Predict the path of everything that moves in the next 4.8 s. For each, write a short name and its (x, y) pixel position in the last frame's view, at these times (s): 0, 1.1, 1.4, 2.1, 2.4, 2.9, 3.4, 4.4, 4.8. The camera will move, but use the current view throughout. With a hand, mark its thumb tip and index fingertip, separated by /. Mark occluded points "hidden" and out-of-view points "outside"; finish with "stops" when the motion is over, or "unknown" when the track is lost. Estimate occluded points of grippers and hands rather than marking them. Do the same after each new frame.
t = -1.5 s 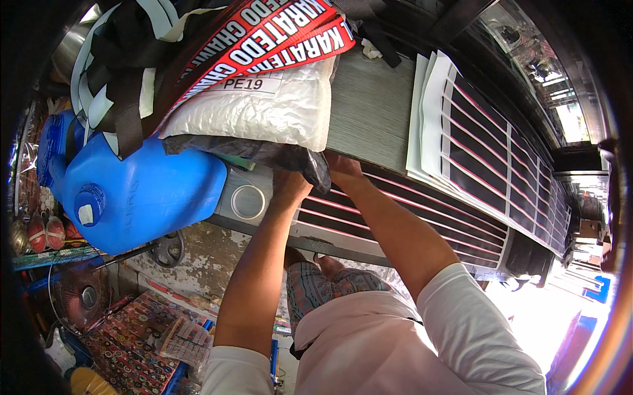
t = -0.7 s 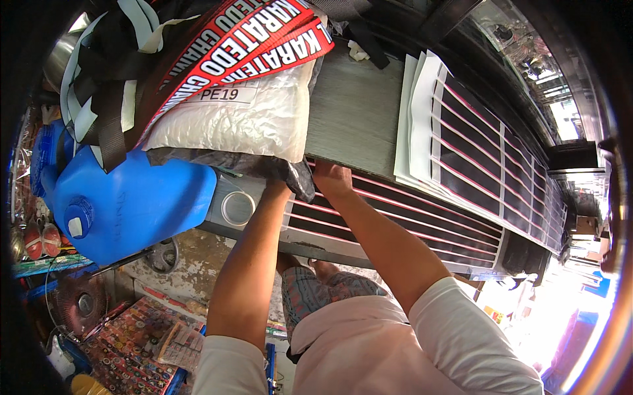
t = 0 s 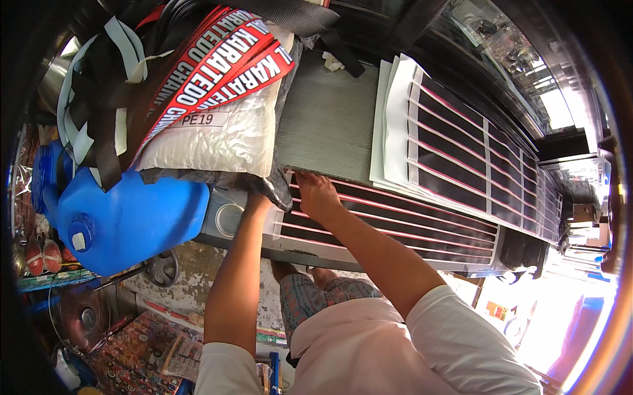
left hand: (277, 169)/(278, 163) (281, 180)/(284, 172) (285, 181)/(284, 169) (282, 170)/(279, 157) (284, 163)/(283, 152) (293, 171)/(287, 158) (272, 167)/(273, 157) (291, 171)/(285, 155) (291, 169)/(285, 160)
right hand: (306, 194)/(297, 173) (311, 195)/(304, 174) (309, 194)/(300, 173) (310, 193)/(301, 172) (310, 196)/(302, 172) (309, 196)/(302, 174) (307, 189)/(301, 169) (305, 167)/(306, 159) (314, 173)/(313, 168)

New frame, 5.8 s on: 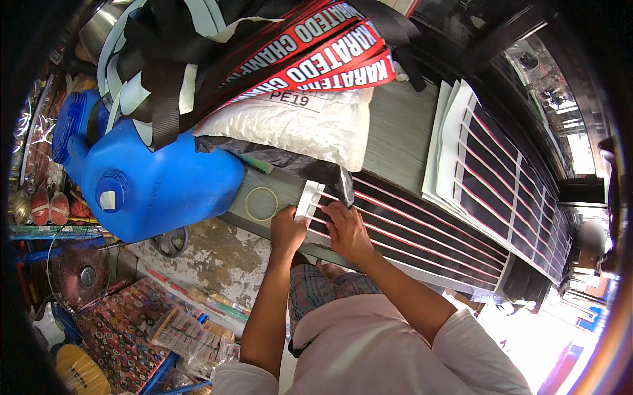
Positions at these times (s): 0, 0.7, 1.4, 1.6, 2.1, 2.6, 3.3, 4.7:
left hand: (306, 219)/(300, 215) (302, 215)/(298, 226) (292, 222)/(284, 228) (295, 230)/(292, 224) (303, 245)/(300, 230) stops
right hand: (332, 225)/(327, 210) (311, 235)/(312, 223) (308, 245)/(307, 238) (318, 256)/(314, 241) (305, 252)/(303, 226) (309, 229)/(312, 202) (319, 202)/(324, 176) (335, 187)/(328, 165)

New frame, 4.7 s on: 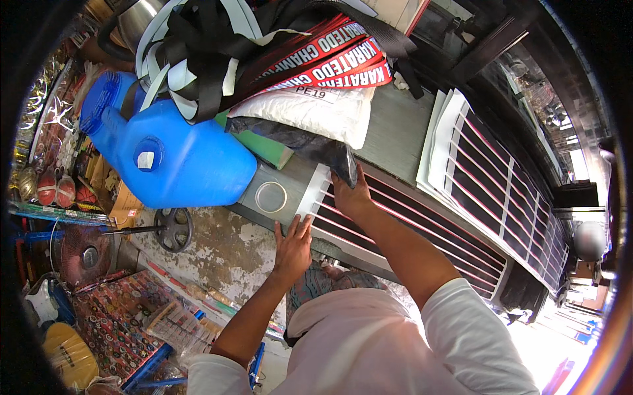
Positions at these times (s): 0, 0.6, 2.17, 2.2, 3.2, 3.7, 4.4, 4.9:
left hand: (308, 240)/(308, 224) (316, 231)/(313, 222) (300, 211)/(302, 203) (302, 211)/(305, 204) (305, 210)/(311, 201) (309, 212)/(314, 204) (303, 226)/(313, 210) (305, 202)/(310, 194)
right hand: (339, 188)/(333, 168) (317, 230)/(316, 205) (334, 248)/(325, 226) stops

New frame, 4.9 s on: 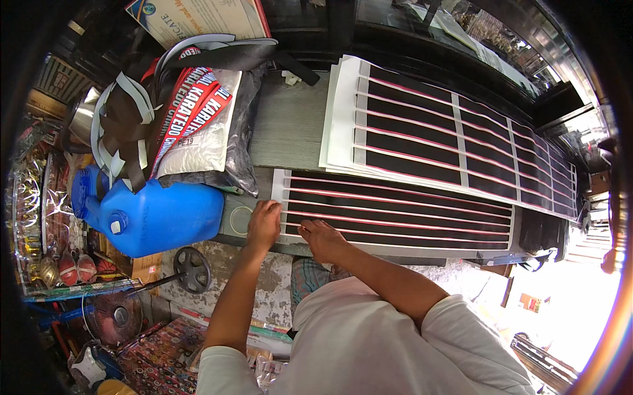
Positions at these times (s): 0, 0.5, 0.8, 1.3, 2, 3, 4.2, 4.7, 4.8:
left hand: (277, 214)/(280, 205) (281, 210)/(282, 202) (281, 212)/(283, 204) (282, 216)/(283, 205) (282, 210)/(284, 205) (278, 208)/(278, 202) (285, 199)/(290, 189) (274, 198)/(276, 190) (262, 207)/(260, 199)
right hand: (313, 248)/(301, 230) (306, 230)/(296, 211) (312, 236)/(301, 215) (315, 241)/(304, 219) (306, 230)/(297, 208) (306, 231)/(297, 210) (314, 224)/(305, 203) (329, 226)/(326, 205) (339, 234)/(338, 213)

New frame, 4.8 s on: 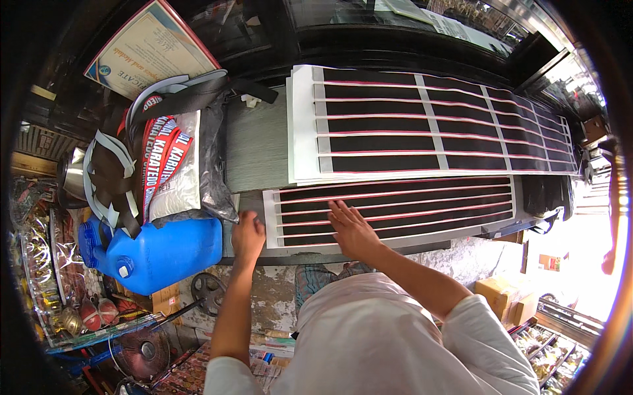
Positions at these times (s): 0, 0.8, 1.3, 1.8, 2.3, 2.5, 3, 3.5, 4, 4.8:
roll of masking tape: (236, 240) (244, 239) (274, 266) (280, 275) (286, 270) (286, 271) (286, 270) (325, 260) (334, 267) (335, 286)
left hand: (258, 225)/(255, 217) (252, 248)/(247, 243) (282, 277)/(277, 274) (289, 288)/(284, 286) (293, 284)/(288, 281) (293, 285)/(287, 282) (294, 285)/(289, 281) (317, 281)/(318, 274) (327, 288)/(327, 281) (336, 300)/(329, 302)
right hand: (337, 237)/(331, 217) (379, 248)/(376, 237) (330, 235)/(326, 218) (326, 226)/(322, 209) (324, 227)/(321, 211) (321, 228)/(318, 212) (336, 228)/(331, 211) (334, 239)/(329, 233) (328, 223)/(329, 224) (350, 251)/(349, 249)

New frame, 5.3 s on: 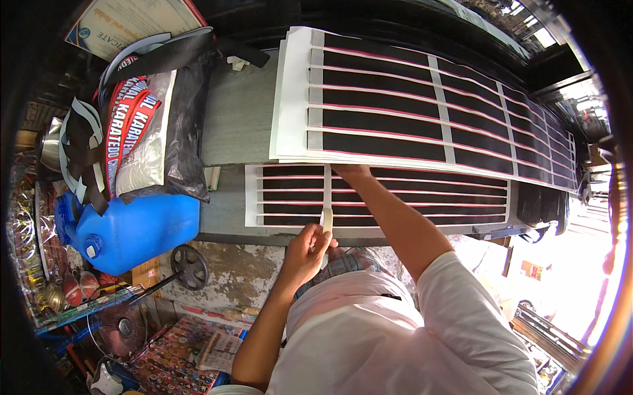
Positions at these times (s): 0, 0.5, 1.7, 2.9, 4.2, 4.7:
roll of masking tape: (326, 221) (351, 225) (340, 223) (333, 253) (335, 257) (336, 259)
left hand: (331, 235)/(329, 237) (352, 237)/(353, 238) (342, 233)/(343, 234) (333, 235)/(335, 260) (335, 233)/(335, 254) (338, 238)/(336, 242)
right hand: (329, 154)/(329, 141) (346, 150)/(349, 130) (332, 154)/(334, 139) (334, 139)/(336, 127) (335, 233)/(336, 223) (332, 246)/(327, 227)

